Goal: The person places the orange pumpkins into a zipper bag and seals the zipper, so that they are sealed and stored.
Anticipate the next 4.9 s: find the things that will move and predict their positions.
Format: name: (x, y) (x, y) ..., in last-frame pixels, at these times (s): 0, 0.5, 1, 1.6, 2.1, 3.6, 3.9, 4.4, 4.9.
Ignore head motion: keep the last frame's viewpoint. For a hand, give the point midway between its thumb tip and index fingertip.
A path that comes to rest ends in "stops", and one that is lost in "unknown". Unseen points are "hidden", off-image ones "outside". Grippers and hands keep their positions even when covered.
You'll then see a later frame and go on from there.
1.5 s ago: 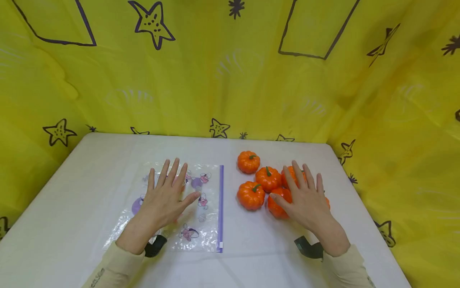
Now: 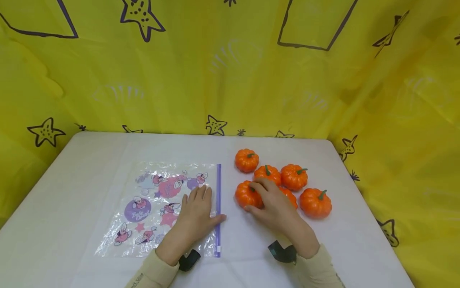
clear printed zipper bag: (165, 208) (165, 208) (165, 208) (165, 208) (166, 206) (173, 200) (174, 202) (174, 199) (177, 192)
small orange pumpkin: (249, 194) (249, 195) (243, 191) (235, 187) (228, 187) (225, 185) (223, 184) (219, 185) (220, 180)
left hand: (221, 203) (220, 205) (216, 207) (215, 206) (215, 203) (219, 194) (222, 195) (221, 194) (221, 200)
right hand: (250, 198) (251, 197) (244, 194) (236, 189) (230, 190) (226, 186) (229, 184) (227, 188) (229, 183)

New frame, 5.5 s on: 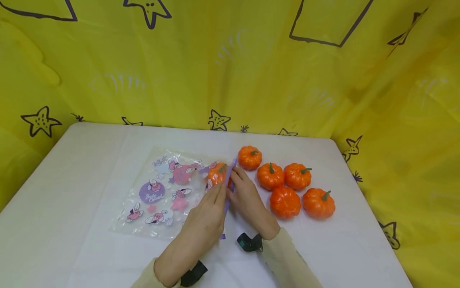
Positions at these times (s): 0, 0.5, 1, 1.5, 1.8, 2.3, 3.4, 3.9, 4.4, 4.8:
small orange pumpkin: (221, 176) (218, 174) (210, 172) stops
small orange pumpkin: (285, 202) (285, 202) (285, 202) (285, 202) (285, 202) (285, 202) (285, 205) (282, 203) (277, 204) (266, 202)
right hand: (228, 179) (227, 178) (223, 177) (250, 180) (264, 184) (280, 190) (281, 196) (282, 193) (278, 197) (269, 202)

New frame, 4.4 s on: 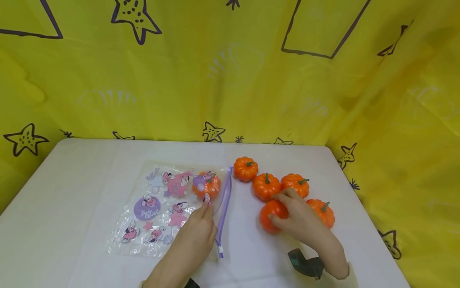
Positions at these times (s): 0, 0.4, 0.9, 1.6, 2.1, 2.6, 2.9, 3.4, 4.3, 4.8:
small orange pumpkin: (275, 216) (264, 214) (254, 213) (253, 214) (242, 210) (232, 210) (228, 211) (223, 207) (213, 204) (209, 203)
right hand: (275, 208) (267, 213) (259, 215) (254, 215) (244, 210) (234, 208) (231, 208) (226, 206) (223, 205) (224, 208)

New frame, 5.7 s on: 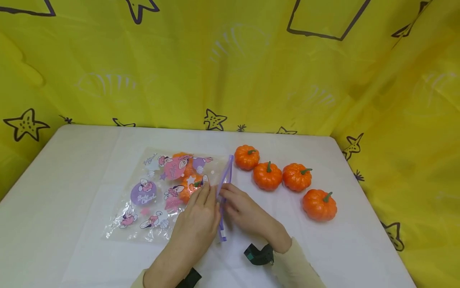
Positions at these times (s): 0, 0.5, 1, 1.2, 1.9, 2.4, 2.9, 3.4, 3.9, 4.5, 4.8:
small orange pumpkin: (267, 175) (267, 175) (267, 175) (267, 175) (267, 175) (267, 175) (267, 176) (267, 178) (266, 180) (254, 182) (240, 186)
right hand: (221, 200) (227, 196) (265, 173) (275, 169) (269, 173) (267, 170) (265, 173) (262, 178) (261, 180) (250, 182) (238, 187)

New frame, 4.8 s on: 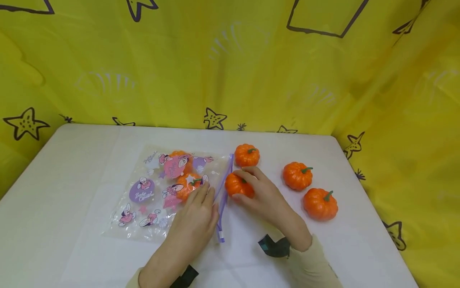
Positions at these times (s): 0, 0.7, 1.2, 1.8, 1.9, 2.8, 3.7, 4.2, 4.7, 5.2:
small orange pumpkin: (239, 185) (228, 192) (225, 192) (222, 195) (218, 194) (204, 191) (185, 192) stops
right hand: (237, 185) (231, 189) (231, 190) (234, 197) (232, 197) (226, 205) (225, 213) (248, 189) (288, 174) (299, 169)

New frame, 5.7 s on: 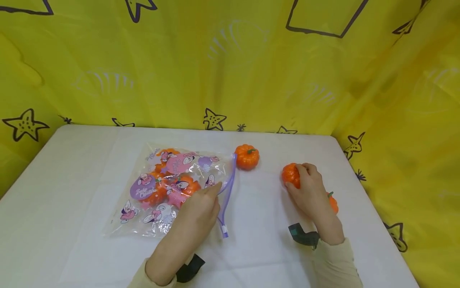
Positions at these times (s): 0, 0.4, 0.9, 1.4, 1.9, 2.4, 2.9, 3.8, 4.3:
small orange pumpkin: (295, 176) (290, 179) (287, 180) (288, 180) (284, 181) (277, 182) (271, 182) (243, 184) (232, 187)
right hand: (296, 174) (290, 178) (289, 179) (288, 179) (284, 180) (278, 181) (271, 182) (243, 185) (233, 187)

